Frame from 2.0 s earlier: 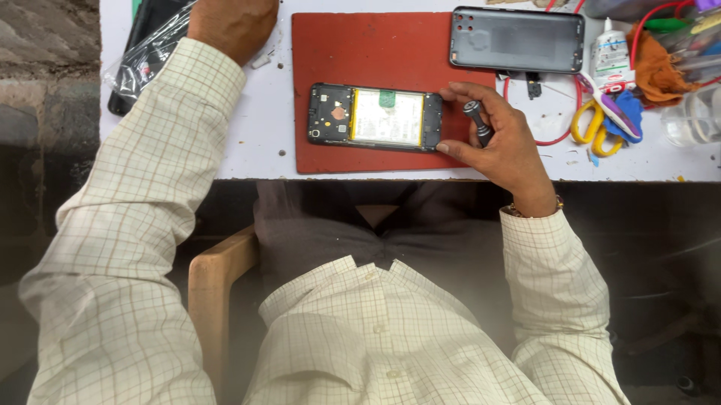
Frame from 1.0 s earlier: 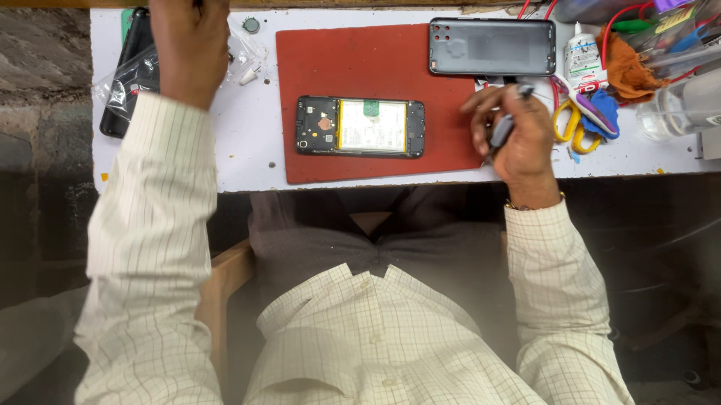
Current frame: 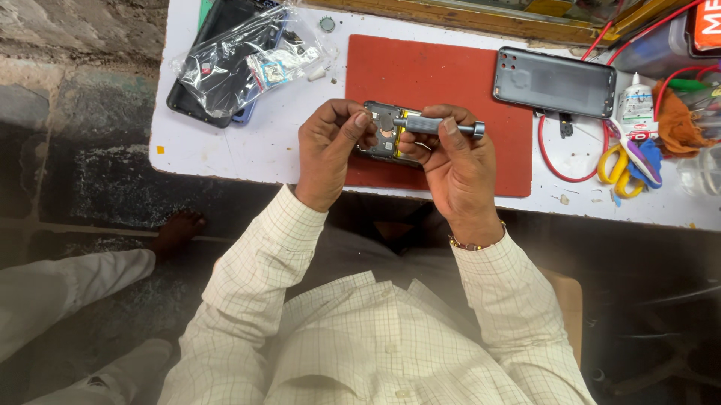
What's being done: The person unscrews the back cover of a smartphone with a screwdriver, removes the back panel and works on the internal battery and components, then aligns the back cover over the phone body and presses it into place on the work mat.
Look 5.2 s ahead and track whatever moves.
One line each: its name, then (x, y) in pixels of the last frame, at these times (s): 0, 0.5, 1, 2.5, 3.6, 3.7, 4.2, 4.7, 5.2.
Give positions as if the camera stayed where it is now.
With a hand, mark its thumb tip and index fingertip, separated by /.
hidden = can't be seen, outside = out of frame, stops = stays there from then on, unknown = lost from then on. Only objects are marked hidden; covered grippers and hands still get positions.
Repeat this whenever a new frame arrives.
grey precision screwdriver: (434, 125) (426, 123) (435, 112) (443, 123) (570, 174) (556, 174) (535, 159) (529, 157) (519, 147)
left hand: (360, 114)/(365, 116) (356, 111)/(363, 115) (316, 104)/(335, 102) (380, 175)/(375, 93) (361, 175)/(351, 98) (360, 176)/(348, 97) (356, 175)/(343, 97) stops
right hand: (452, 120)/(432, 112) (424, 130)/(436, 107) (423, 120)/(436, 82) (433, 132)/(445, 97) (552, 176)/(587, 146) (543, 179)/(574, 148) (523, 164)/(547, 140) (514, 163)/(538, 137) (506, 150)/(524, 125)

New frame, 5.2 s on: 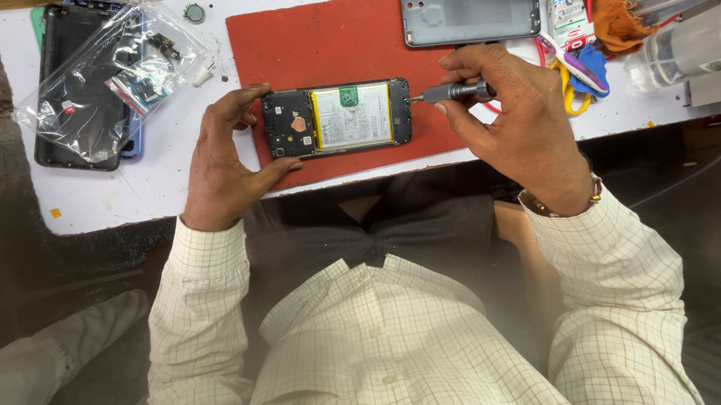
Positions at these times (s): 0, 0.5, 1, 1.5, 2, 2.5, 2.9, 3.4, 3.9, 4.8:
grey precision screwdriver: (454, 92) (444, 85) (435, 75) (438, 70) (421, 76) (485, 54) (522, 71) (527, 67) (459, 108) (431, 103)
left hand: (302, 169)/(258, 91) (301, 169)/(257, 93) (301, 168)/(257, 95) (300, 167)/(257, 94) (290, 169)/(257, 98) (355, 171)/(336, 87) (357, 162)/(351, 76) (347, 161)/(317, 69) (374, 161)/(362, 80) (383, 162)/(373, 77)
right hand: (443, 99)/(452, 68) (432, 99)/(435, 58) (414, 93)/(417, 58) (409, 88)/(425, 53) (422, 84)/(398, 58) (474, 66)/(483, 24) (509, 80)/(535, 37) (512, 75)/(536, 31) (454, 119)/(456, 88) (435, 118)/(417, 90)

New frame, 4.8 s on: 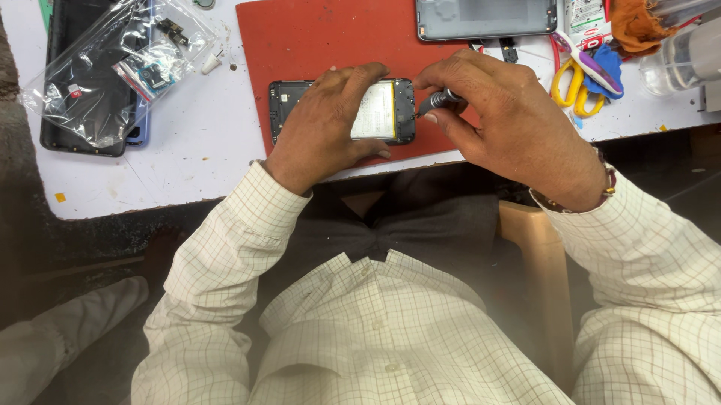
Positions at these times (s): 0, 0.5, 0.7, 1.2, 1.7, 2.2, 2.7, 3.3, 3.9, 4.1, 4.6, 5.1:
grey precision screwdriver: (440, 99) (476, 89) (485, 88) (491, 82) (483, 87) (486, 87) (479, 93) (461, 96) (454, 94) (440, 92) (442, 83) (432, 92)
left hand: (389, 158)/(382, 71) (408, 125)/(398, 94) (415, 109)/(407, 98) (402, 90)/(406, 90) (400, 90)/(407, 90) (381, 75)/(407, 93) (387, 143)/(383, 134) (390, 148)/(387, 139) (390, 147)/(388, 138) (391, 144)/(384, 125) (395, 63)/outside (383, 126)/(368, 64)
right hand: (443, 114)/(426, 85) (464, 101)/(477, 68) (472, 100)/(499, 64) (485, 92)/(521, 60) (479, 91)/(506, 65) (489, 87)/(516, 65) (467, 100)/(484, 68) (448, 113)/(454, 75) (437, 110)/(442, 73) (430, 120)/(421, 68) (404, 102)/(421, 35) (421, 101)/(428, 64)

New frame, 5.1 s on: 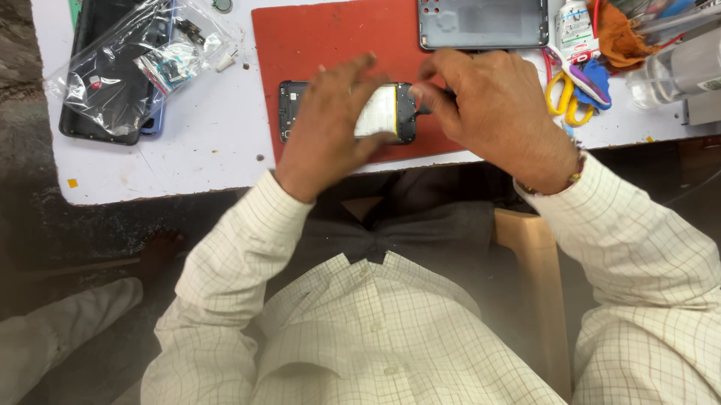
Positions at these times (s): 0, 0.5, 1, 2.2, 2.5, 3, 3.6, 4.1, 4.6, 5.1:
grey precision screwdriver: (431, 98) (444, 89) (436, 87) (452, 90) (517, 88) (523, 95) (592, 31) (564, 44) hidden hidden
left hand: (384, 131)/(372, 71) (423, 134)/(395, 44) (411, 86)/outside (399, 148)/(401, 98) (406, 160)/(407, 116) (407, 162)/(408, 116) (334, 142)/(306, 82) (322, 151)/(288, 74) (317, 155)/(284, 81) (317, 153)/(283, 84)
right hand: (421, 106)/(429, 71) (412, 100)/(433, 63) (407, 103)/(424, 52) (436, 79)/(448, 70) (517, 65)/(522, 65) (527, 70)/(535, 71) (588, 39)/(599, 17) (557, 62)/(558, 46) (521, 75)/(522, 57) (519, 68)/(520, 65)

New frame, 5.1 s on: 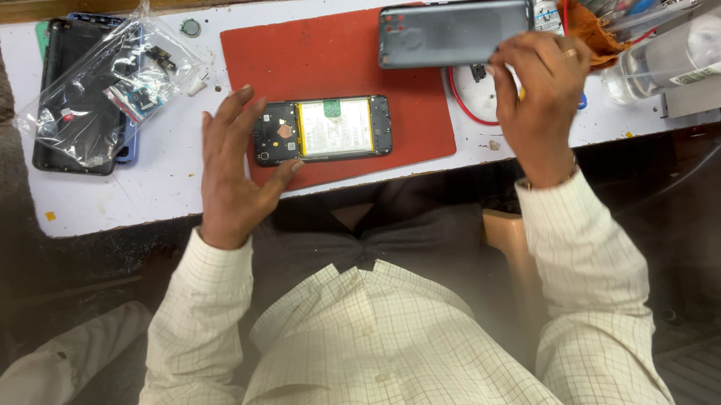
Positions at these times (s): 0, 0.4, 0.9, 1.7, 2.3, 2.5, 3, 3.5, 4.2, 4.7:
grey phone back cover: (455, 34) (408, 231) (398, 246) (422, 228) (428, 151) (423, 147) (416, 144) (418, 143) (409, 152) (401, 151)
left hand: (301, 166)/(260, 101) (364, 242)/(368, 217) (367, 252)/(371, 242) (384, 215)/(386, 173) (419, 104)/(420, 106) (418, 106)/(417, 108) (403, 108)/(404, 108) (384, 114)/(387, 86) (399, 116)/(399, 108) (383, 111)/(389, 106)
right hand: (496, 70)/(496, 68) (456, 255)/(472, 253) (445, 293)/(447, 279) (455, 210)/(454, 202) (438, 111)/(456, 70) (426, 113)/(446, 67) (423, 123)/(430, 99) (435, 108)/(440, 93) (412, 116)/(425, 93) (411, 116)/(416, 106)

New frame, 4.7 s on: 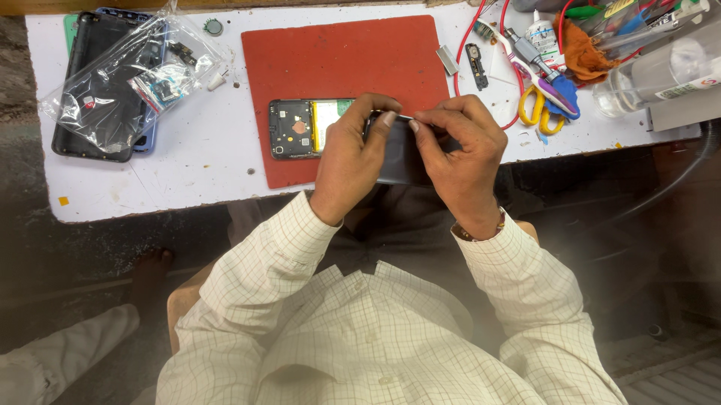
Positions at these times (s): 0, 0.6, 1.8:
left hand: (389, 115)/(395, 111) (385, 118)/(395, 113) (398, 130)/(400, 122)
right hand: (416, 120)/(421, 111) (415, 126)/(420, 123) (416, 132)/(420, 131)

